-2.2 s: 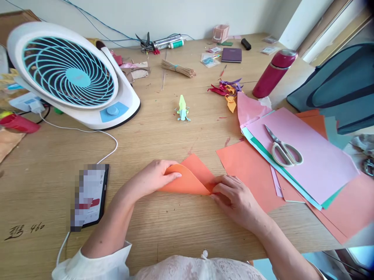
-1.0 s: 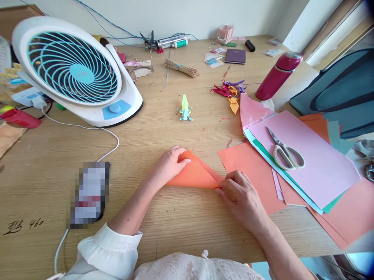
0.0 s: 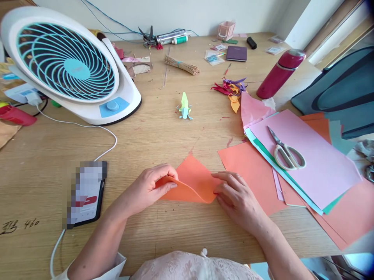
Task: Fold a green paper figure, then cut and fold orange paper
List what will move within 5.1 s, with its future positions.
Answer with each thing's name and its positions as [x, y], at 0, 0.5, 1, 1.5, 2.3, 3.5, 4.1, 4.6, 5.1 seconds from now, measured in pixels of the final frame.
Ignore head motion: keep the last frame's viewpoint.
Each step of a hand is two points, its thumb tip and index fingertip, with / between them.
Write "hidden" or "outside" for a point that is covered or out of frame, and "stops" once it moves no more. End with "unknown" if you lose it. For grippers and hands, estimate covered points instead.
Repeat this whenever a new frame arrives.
orange folding paper: [190, 183] [182, 183] [184, 183] [187, 180] [184, 182] [182, 171] [188, 172] [187, 170] [185, 172]
left hand: [173, 181]/[173, 186] [148, 195]/[157, 203] [159, 200]/[167, 202] [166, 189]/[166, 191] [148, 190]/[156, 195] [187, 181]/[178, 189] [181, 166]/[179, 173] [179, 165]/[179, 171] [179, 164]/[176, 170]
right hand: [221, 192]/[216, 196] [217, 199]/[210, 202] [208, 204]/[204, 197] [210, 202]/[205, 197] [214, 201]/[211, 203] [219, 192]/[212, 182] [221, 186]/[217, 175] [220, 181]/[218, 175] [209, 170]/[212, 177]

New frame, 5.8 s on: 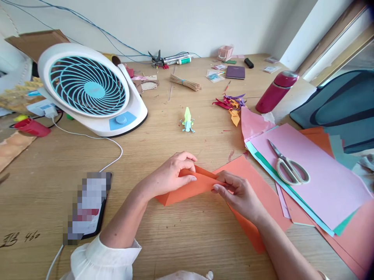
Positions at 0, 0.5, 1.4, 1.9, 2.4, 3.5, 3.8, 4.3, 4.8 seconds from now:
orange folding paper: [187, 187] [182, 192] [197, 203] [200, 200] [202, 198] [201, 200] [203, 202] stops
left hand: [194, 178]/[191, 181] [188, 180]/[183, 183] [192, 187]/[190, 194] [194, 184]/[192, 190] [194, 183]/[195, 184] [192, 186]/[193, 192] [198, 188]/[197, 192] [200, 187]/[196, 195] [199, 187]/[196, 196]
right hand: [213, 185]/[214, 190] [215, 185]/[214, 189] [217, 180]/[214, 180] [220, 177]/[219, 179] [220, 177]/[219, 180] [220, 178]/[221, 185] [217, 181]/[220, 188] [217, 181]/[216, 183] [220, 178]/[217, 180]

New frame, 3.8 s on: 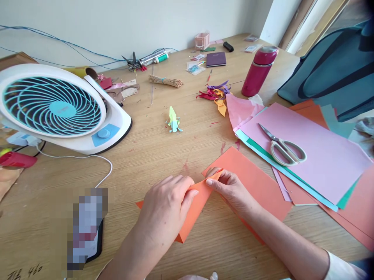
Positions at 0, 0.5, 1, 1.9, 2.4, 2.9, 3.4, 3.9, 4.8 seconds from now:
orange folding paper: [196, 205] [194, 209] [193, 208] [193, 205] [193, 206] [193, 206] [193, 205] [199, 192] [146, 207]
left hand: [189, 191]/[190, 196] [191, 190]/[188, 199] [189, 191]/[187, 201] [187, 190]/[185, 202] [188, 191]/[186, 203] [187, 191]/[186, 203] [186, 191]/[185, 203] [197, 193]/[196, 200] [199, 189]/[198, 199]
right hand: [207, 180]/[212, 187] [207, 180]/[207, 182] [209, 177]/[208, 179] [213, 176]/[209, 176] [212, 177]/[210, 177] [213, 176]/[212, 179] [213, 177]/[214, 182] [209, 181]/[212, 188] [208, 184]/[209, 185]

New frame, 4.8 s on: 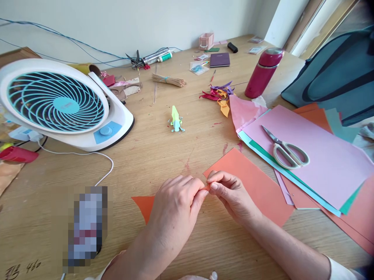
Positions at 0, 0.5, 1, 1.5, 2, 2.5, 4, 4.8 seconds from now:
orange folding paper: [147, 206] [146, 208] [146, 207] [197, 206] [198, 196] [193, 196] [194, 193] [201, 200]
left hand: [201, 190]/[200, 200] [201, 189]/[199, 199] [200, 190]/[200, 200] [198, 189]/[198, 196] [193, 187]/[190, 196] [187, 184]/[184, 194] [187, 182]/[189, 190] [195, 189]/[196, 198]
right hand: [211, 185]/[211, 186] [211, 184]/[212, 185] [213, 181]/[216, 190] [212, 180]/[213, 185] [217, 173]/[220, 179] [219, 174]/[221, 179] [215, 176]/[217, 178] [206, 192]/[205, 197]

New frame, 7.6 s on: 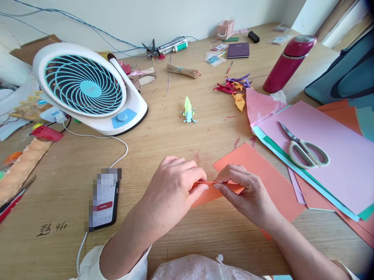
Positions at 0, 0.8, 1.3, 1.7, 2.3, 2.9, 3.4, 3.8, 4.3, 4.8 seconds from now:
orange folding paper: [205, 195] [202, 198] [197, 200] [198, 198] [202, 198] [204, 192] [204, 193] [204, 193] [204, 193] [205, 189]
left hand: [203, 183]/[202, 187] [197, 182]/[198, 189] [200, 175]/[199, 181] [200, 173]/[199, 178] [201, 178]/[204, 182] [206, 205]/[203, 182] [211, 212]/[204, 181] [210, 212]/[203, 181] [211, 208]/[203, 179] [198, 191]/[202, 178]
right hand: [218, 184]/[219, 191] [214, 186]/[216, 193] [213, 180]/[214, 185] [213, 177]/[211, 179] [214, 179]/[212, 186] [218, 187]/[210, 184] [217, 192]/[208, 183] [218, 192]/[209, 184] [217, 193]/[207, 181] [216, 202]/[206, 193]

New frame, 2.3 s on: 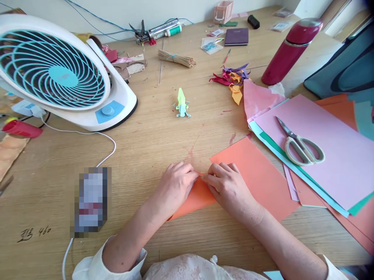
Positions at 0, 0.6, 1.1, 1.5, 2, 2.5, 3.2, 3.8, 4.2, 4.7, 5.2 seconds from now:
orange folding paper: [196, 198] [198, 191] [198, 192] [198, 192] [198, 193] [199, 189] [204, 189] [204, 189] [203, 188] stops
left hand: [194, 177]/[198, 181] [199, 205]/[197, 181] [205, 211]/[198, 180] [204, 211]/[197, 179] [205, 207]/[197, 177] [192, 191]/[196, 177] [194, 188]/[197, 176] [195, 188]/[197, 176] [194, 188]/[197, 176] [200, 190]/[197, 177] [204, 193]/[196, 174]
right hand: [209, 178]/[206, 185] [212, 186]/[204, 183] [212, 191]/[202, 182] [212, 191]/[203, 183] [211, 192]/[201, 179] [210, 202]/[200, 192] [246, 210]/[234, 191] [253, 210]/[238, 189] [248, 210]/[233, 190] [244, 209]/[231, 191] [235, 206]/[228, 189]

